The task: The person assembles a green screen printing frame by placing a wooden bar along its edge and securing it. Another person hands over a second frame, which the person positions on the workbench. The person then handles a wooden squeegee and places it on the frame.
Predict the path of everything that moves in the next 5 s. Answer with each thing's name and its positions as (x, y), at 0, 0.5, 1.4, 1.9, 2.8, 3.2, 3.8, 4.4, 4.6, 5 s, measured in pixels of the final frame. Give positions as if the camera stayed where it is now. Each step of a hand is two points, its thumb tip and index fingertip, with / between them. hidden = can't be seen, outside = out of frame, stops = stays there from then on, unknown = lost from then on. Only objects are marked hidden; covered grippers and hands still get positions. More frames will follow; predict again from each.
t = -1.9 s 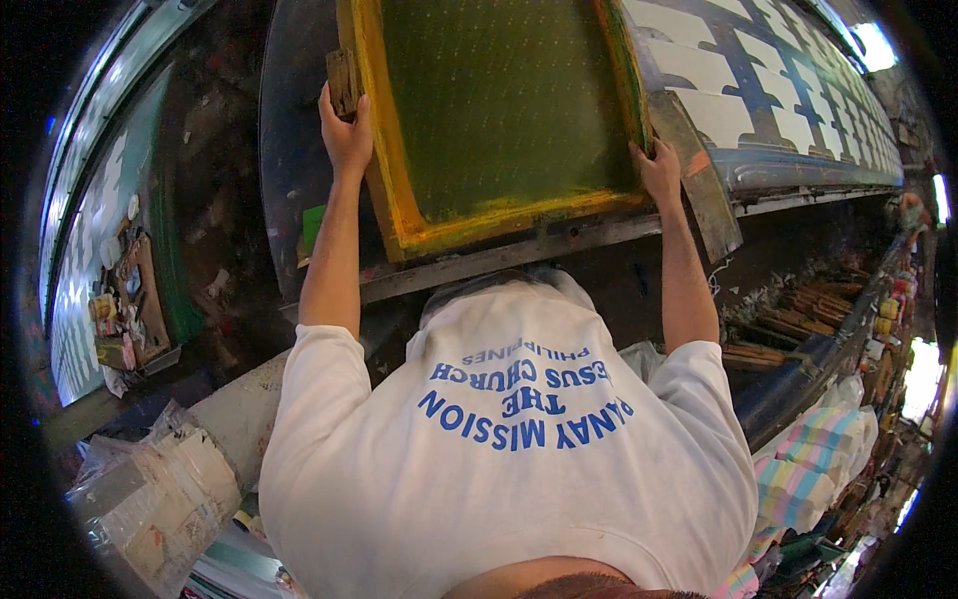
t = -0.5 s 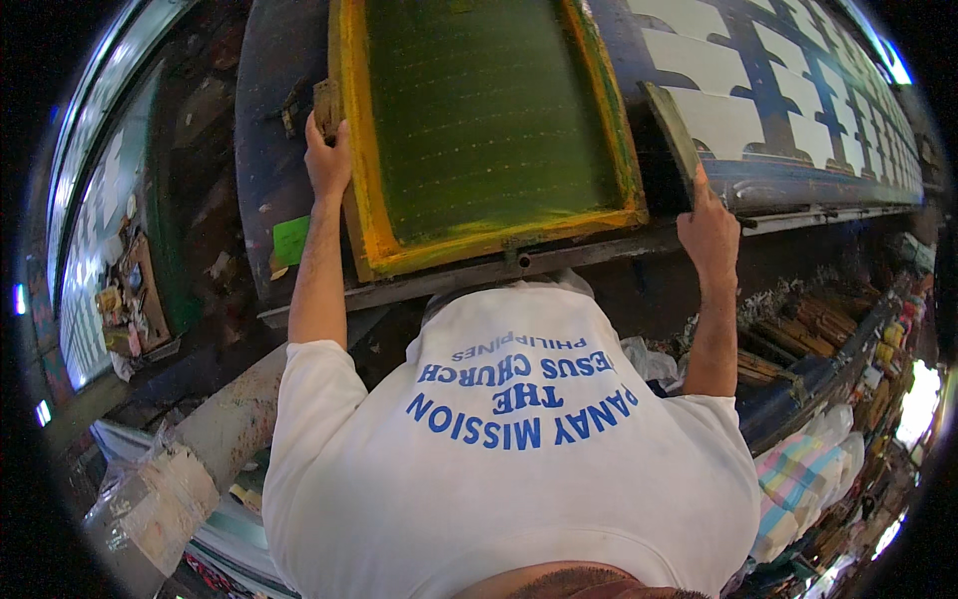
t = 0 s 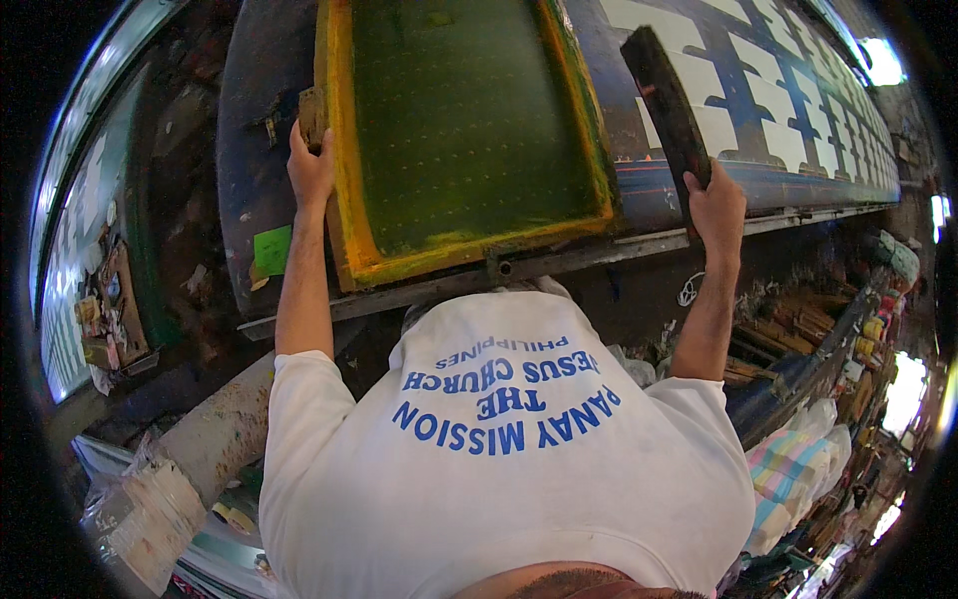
yellow-framed green printing screen: (461, 120) (445, 95) stops
dark wooden squeegee: (671, 123) (563, 87) (494, 216) (488, 240) (476, 244) (476, 244) (476, 244) hidden hidden hidden
left hand: (329, 130)/(296, 119) (402, 160)/(402, 135) (385, 254)/(396, 235) (398, 286)/(405, 271) (400, 308)/(385, 297) (480, 284)/(477, 271) (583, 319)/(582, 304) (401, 404)/(411, 361) (379, 526)/(354, 486) (375, 502)/(363, 499)
right hand: (690, 174)/(701, 166) (582, 89)/(586, 86) (493, 217)/(484, 223) (540, 251)/(533, 257) (462, 167)/(457, 162) (572, 182)/(570, 186) (617, 255)/(605, 239) (387, 474)/(336, 450) (432, 502)/(389, 497) (315, 559)/(299, 543)

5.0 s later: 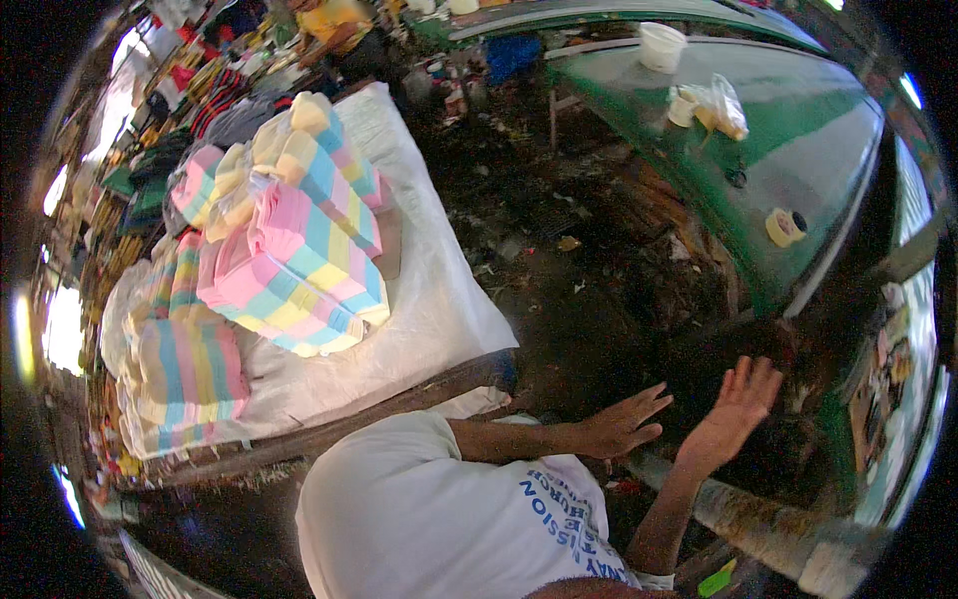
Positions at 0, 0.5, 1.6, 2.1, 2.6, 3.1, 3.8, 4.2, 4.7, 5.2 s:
left hand: (658, 432)/(667, 398) (736, 376)/(750, 328) (708, 271)/(714, 263) (669, 229)/(673, 220) (695, 206)/(686, 199) (793, 342)/(797, 321) (832, 374)/(841, 362) (853, 333)/(848, 341) (847, 394)/(847, 403) (842, 478)/(845, 470)
right hand: (752, 410)/(759, 371) (753, 355)/(722, 313) (762, 250)/(760, 216) (654, 272)/(647, 261) (691, 256)/(699, 235) (851, 323)/(844, 302) (842, 370)/(836, 338) (879, 353)/(885, 353) (816, 377)/(817, 372) (825, 506)/(824, 512)

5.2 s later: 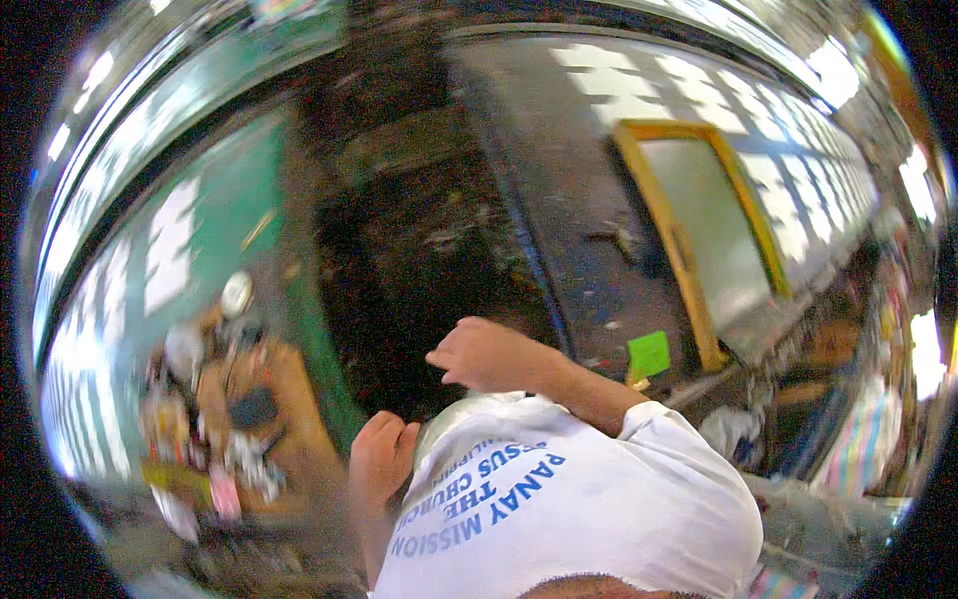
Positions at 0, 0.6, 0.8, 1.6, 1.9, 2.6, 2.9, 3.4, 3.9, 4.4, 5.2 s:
left hand: (414, 429)/(400, 435) (426, 249)/(425, 244) (392, 188)/(395, 184) (398, 71)/(404, 64) (414, 58)/(420, 55) (426, 20)/(435, 19) (426, 8)/(434, 8) (427, 14)/(454, 4) (470, 23)/(470, 40) (475, 19)/(475, 33) outside/(435, 5)
right hand: (449, 387)/(439, 367) (476, 293)/(480, 276) (444, 234)/(449, 211) (427, 86)/(436, 69) (423, 72)/(426, 53) (481, 45)/(514, 50) (520, 32)/(539, 66) (462, 7)/(468, 19) (471, 17)/(476, 19) (506, 67)/(518, 79) (411, 12)/(417, 12)

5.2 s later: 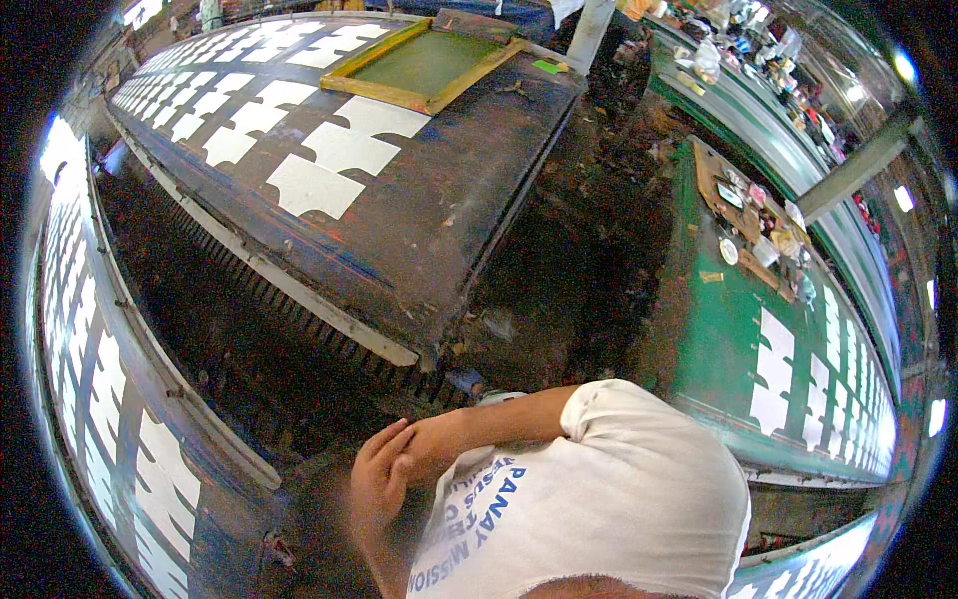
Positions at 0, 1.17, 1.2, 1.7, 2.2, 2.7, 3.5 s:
left hand: (386, 442)/(388, 431) (605, 268)/(601, 272) (611, 267)/(608, 269) (641, 224)/(647, 218) (613, 117)/(617, 111) (627, 91)/(628, 89) (624, 42)/(625, 43)
right hand: (409, 491)/(397, 485) (627, 285)/(622, 278) (633, 286)/(628, 280) (636, 271)/(633, 260) (650, 156)/(647, 150) (641, 114)/(637, 108) (646, 55)/(642, 49)

